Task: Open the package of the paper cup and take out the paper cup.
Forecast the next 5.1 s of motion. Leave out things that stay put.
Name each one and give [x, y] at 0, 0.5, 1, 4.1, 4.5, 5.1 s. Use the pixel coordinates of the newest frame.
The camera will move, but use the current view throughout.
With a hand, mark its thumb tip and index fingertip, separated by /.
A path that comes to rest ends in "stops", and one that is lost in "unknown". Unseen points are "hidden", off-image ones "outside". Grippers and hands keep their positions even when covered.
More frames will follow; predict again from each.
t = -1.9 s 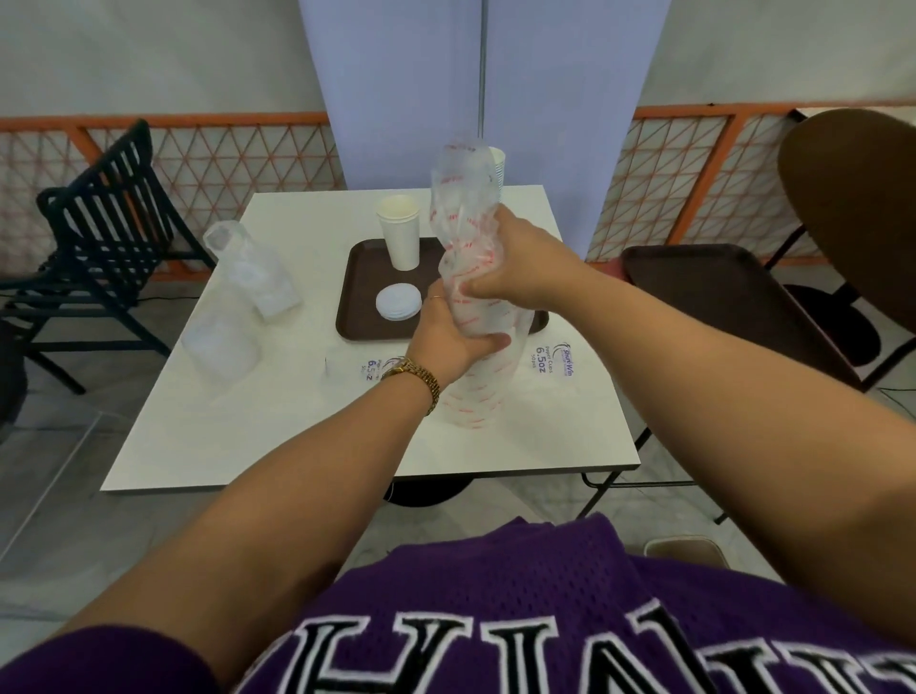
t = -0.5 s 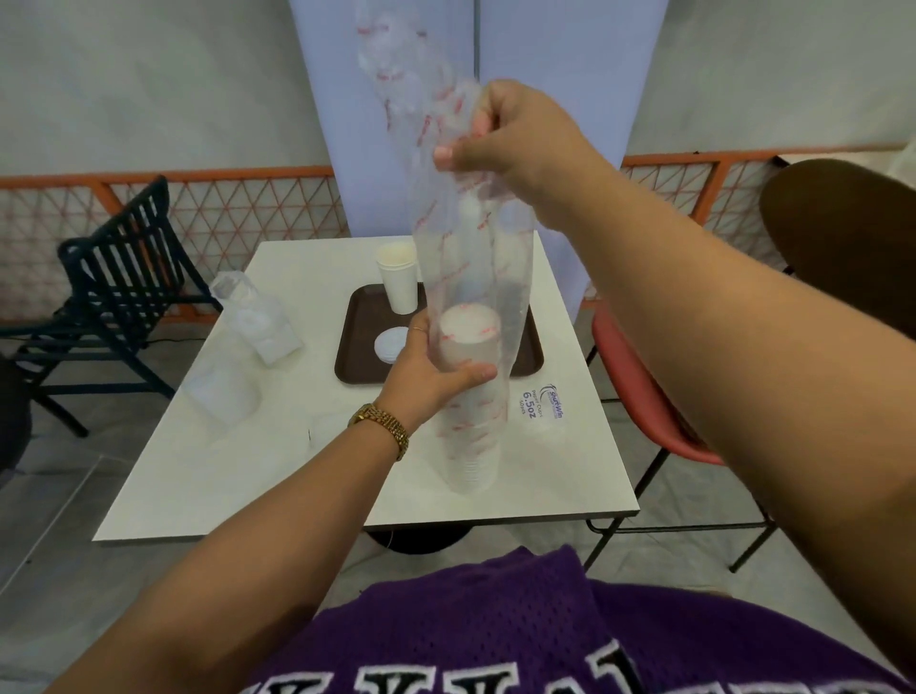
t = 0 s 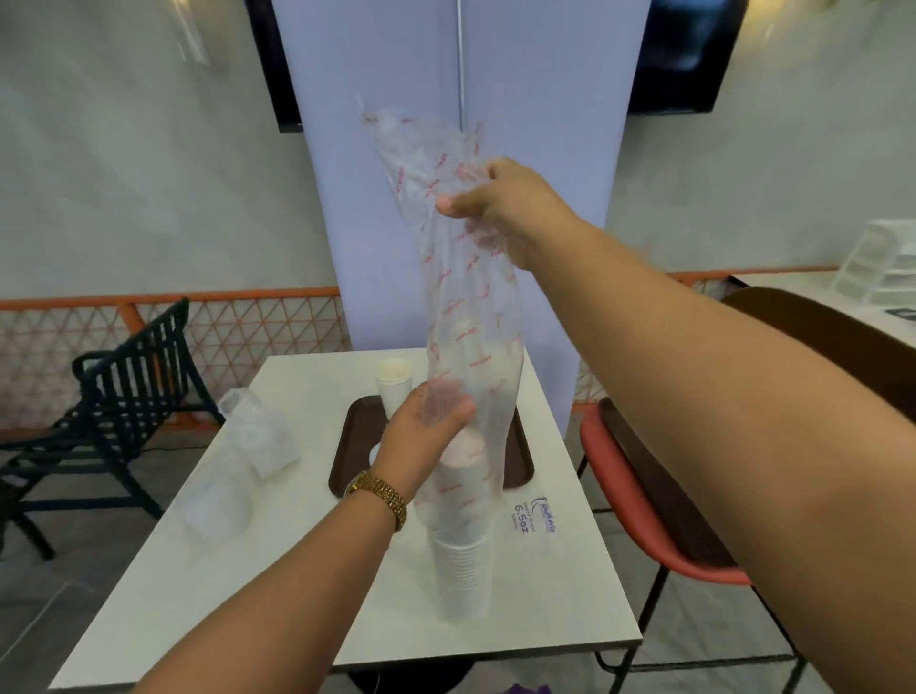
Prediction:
clear plastic cup sleeve with red print: [465, 308] [474, 211] [475, 228] [413, 552] [412, 554] [418, 542]
left hand: [473, 403]/[461, 379] [435, 295]/[441, 295] [343, 356]/[344, 357] [397, 561]/[389, 517] [352, 541]/[343, 510] [359, 539]/[346, 506]
right hand: [437, 211]/[454, 185] [533, 44]/[522, 77] [616, 173]/[599, 160] unknown

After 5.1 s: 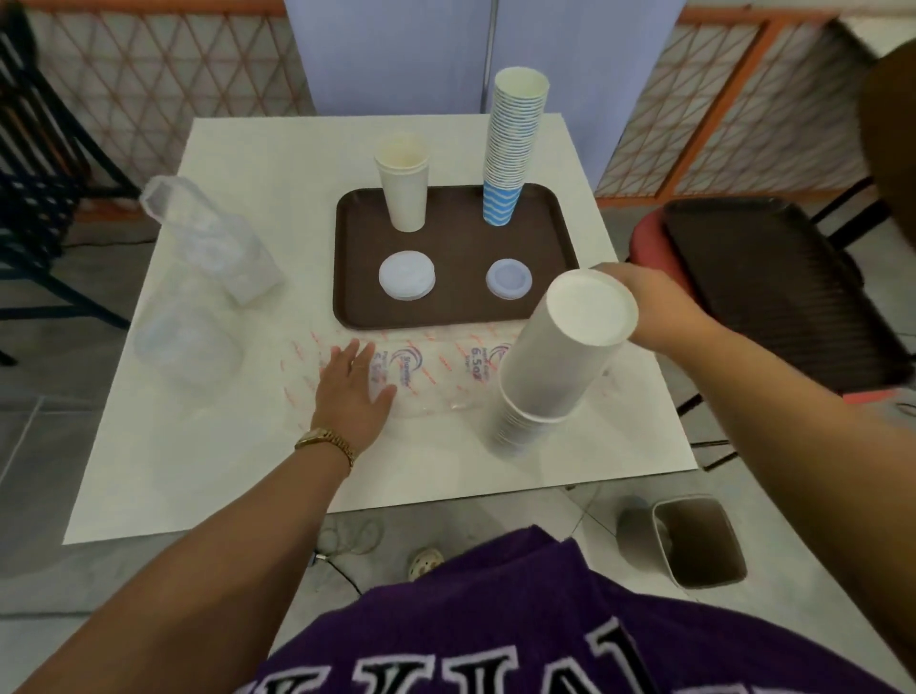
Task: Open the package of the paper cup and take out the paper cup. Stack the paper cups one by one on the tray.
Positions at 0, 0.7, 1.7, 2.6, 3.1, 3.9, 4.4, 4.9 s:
clear plastic cup sleeve with red print: [447, 372] [358, 367] stops
nested pair of white paper cups: [567, 346] [603, 415] [622, 351] [562, 264] [514, 160] [407, 138] [403, 160] [403, 160]
left hand: [391, 383]/[366, 343] [458, 389]/[436, 359] [613, 426]/[507, 339] [518, 426]/[431, 356] [506, 373]/[428, 306] [501, 365]/[431, 302] [500, 360]/[430, 298] [498, 408]/[397, 325]
right hand: [584, 305]/[568, 297] [526, 383]/[495, 304] [632, 274]/[579, 253] [542, 299]/[557, 237] [479, 197]/[521, 152] [387, 159]/[431, 117] [423, 212]/[427, 203] [476, 383]/[412, 308]

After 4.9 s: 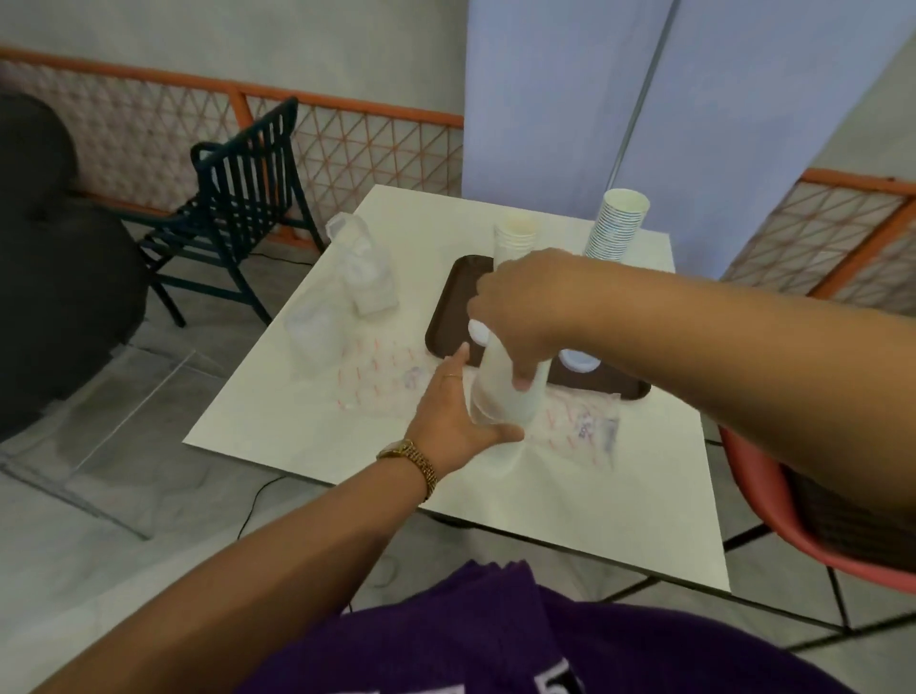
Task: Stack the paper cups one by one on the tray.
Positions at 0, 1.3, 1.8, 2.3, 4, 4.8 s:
white paper cup: [508, 379] [598, 227] [568, 202] [526, 187] [516, 229] [516, 229]
white paper cup: hidden [520, 348] [520, 348] [520, 348] [535, 307] [541, 178]
left hand: [529, 431]/[470, 346] [557, 407]/[508, 330] [548, 383]/[505, 321] [549, 375]/[516, 313] [520, 404]/[469, 328] [555, 374]/[513, 319]
right hand: [514, 391]/[484, 328] [660, 241]/[635, 174] [539, 230]/[578, 199] [503, 210]/[540, 187] [531, 335]/[513, 305] [527, 204]/[557, 153]

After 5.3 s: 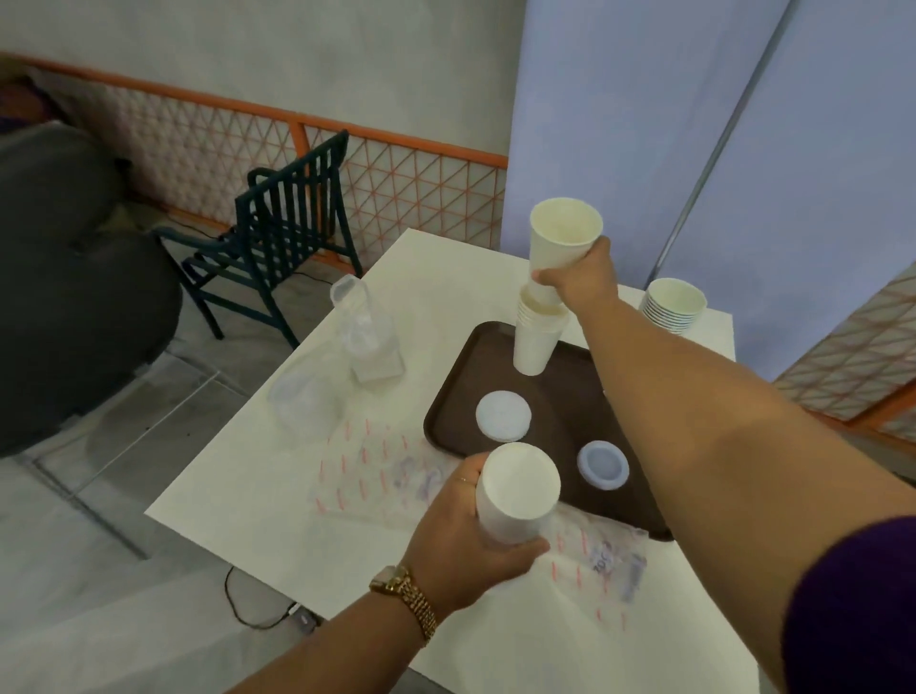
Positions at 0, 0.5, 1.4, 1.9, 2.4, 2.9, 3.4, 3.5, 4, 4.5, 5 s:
white paper cup: [560, 249] [541, 305] [541, 305] [541, 305] [541, 305] [541, 305] [541, 305] [541, 305] hidden hidden hidden
nested pair of white paper cups: [515, 494] [515, 494] [505, 510] [516, 475] [561, 409] [580, 295] [563, 245] [561, 252] [541, 299] stops
nested pair of white paper cups: hidden hidden hidden hidden [522, 464] [522, 464] [522, 464] [522, 464] [522, 464] [522, 464] [500, 495]
left hand: [550, 541]/[515, 462] [551, 538]/[516, 457] [534, 562]/[506, 471] [492, 578]/[453, 463] [551, 567]/[493, 429] [553, 506]/[518, 420] [557, 504]/[523, 425] [556, 503]/[525, 428] [551, 506]/[524, 427] [544, 524]/[515, 412] [484, 534]/[457, 425]
right hand: [532, 273]/[583, 242] [540, 353]/[572, 342] [496, 495]/[485, 453] [503, 489]/[489, 441] [623, 412]/[594, 339] [569, 334]/[602, 285] [534, 276]/[581, 246] [531, 282]/[580, 257] [558, 354]/[582, 342] [488, 423]/[497, 373] [491, 476]/[490, 447]

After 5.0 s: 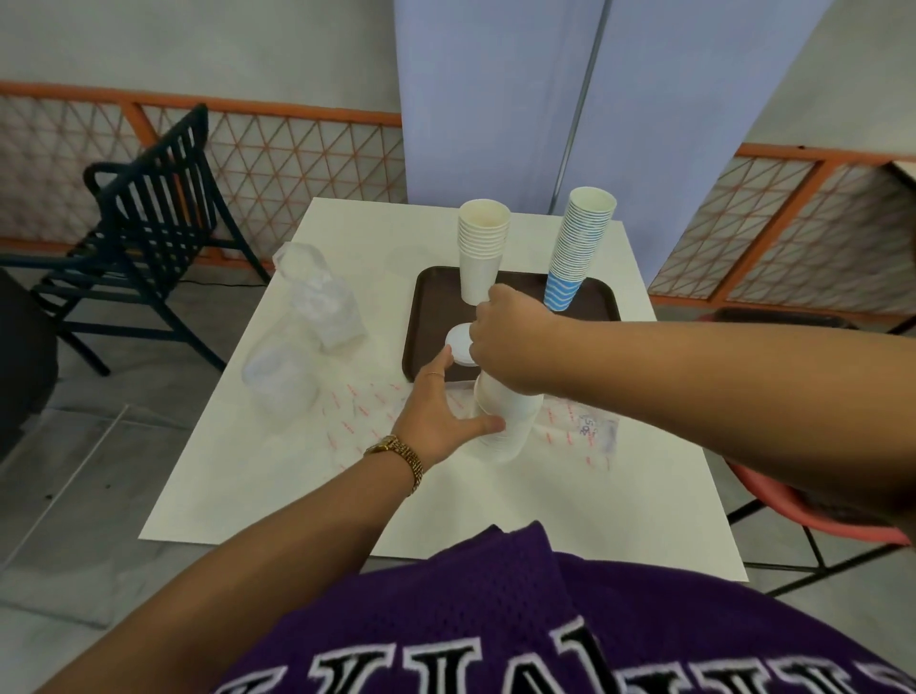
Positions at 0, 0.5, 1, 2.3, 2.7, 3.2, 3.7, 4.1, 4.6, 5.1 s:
nested pair of white paper cups: [510, 386] [550, 301] [559, 202] [483, 221] stops
white paper cup: hidden [513, 372] [513, 372] [513, 372] [513, 372] [512, 381] [519, 354] [533, 347] [551, 248] [506, 157]
left hand: [506, 421]/[451, 346] [533, 408]/[481, 332] [551, 391]/[508, 336] [548, 393]/[511, 338] [550, 410]/[505, 338] [501, 413]/[457, 344] [485, 428]/[433, 361] [508, 423]/[455, 351] [556, 387]/[511, 330] [555, 388]/[518, 335]
right hand: [503, 368]/[493, 348] [607, 300]/[552, 251] [581, 226]/[566, 226] [510, 282]/[516, 275] [496, 304]/[493, 296] [528, 370]/[477, 327] [512, 379]/[496, 347] [542, 317]/[522, 288] [568, 299]/[566, 241] [479, 194]/[517, 164]

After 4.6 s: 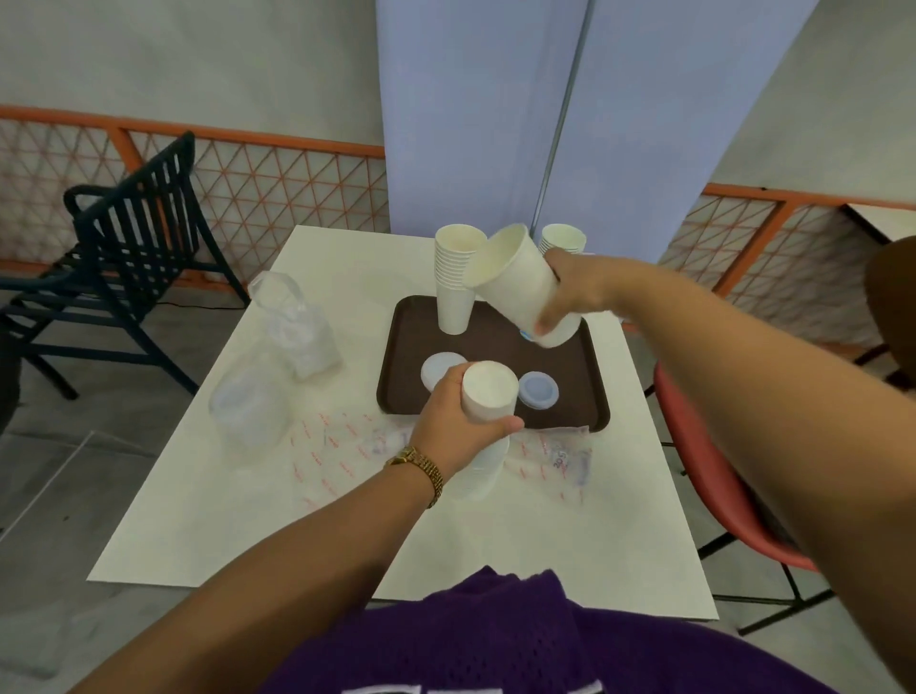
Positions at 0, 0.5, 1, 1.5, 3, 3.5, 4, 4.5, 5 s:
white paper cup: [521, 283] [480, 195] [460, 245] [460, 245] [460, 245] [460, 245] [460, 245] hidden hidden
white paper cup: [488, 395] [488, 395] [488, 395] [488, 395] [554, 366] [536, 278] [489, 196] [461, 243] [461, 243]
left hand: [523, 421]/[481, 363] [523, 422]/[487, 368] [521, 423]/[487, 369] [524, 431]/[483, 367] [514, 442]/[471, 387] [510, 432]/[467, 378] [512, 433]/[470, 379] [512, 435]/[473, 382] [501, 449]/[459, 384]
right hand: [535, 335]/[534, 278] [453, 230]/[491, 202] [455, 273]/[502, 258] [466, 346]/[467, 334] [585, 390]/[561, 343] [559, 287]/[531, 283] [456, 228]/[497, 204] [472, 274]/[515, 263] [457, 347]/[459, 324]

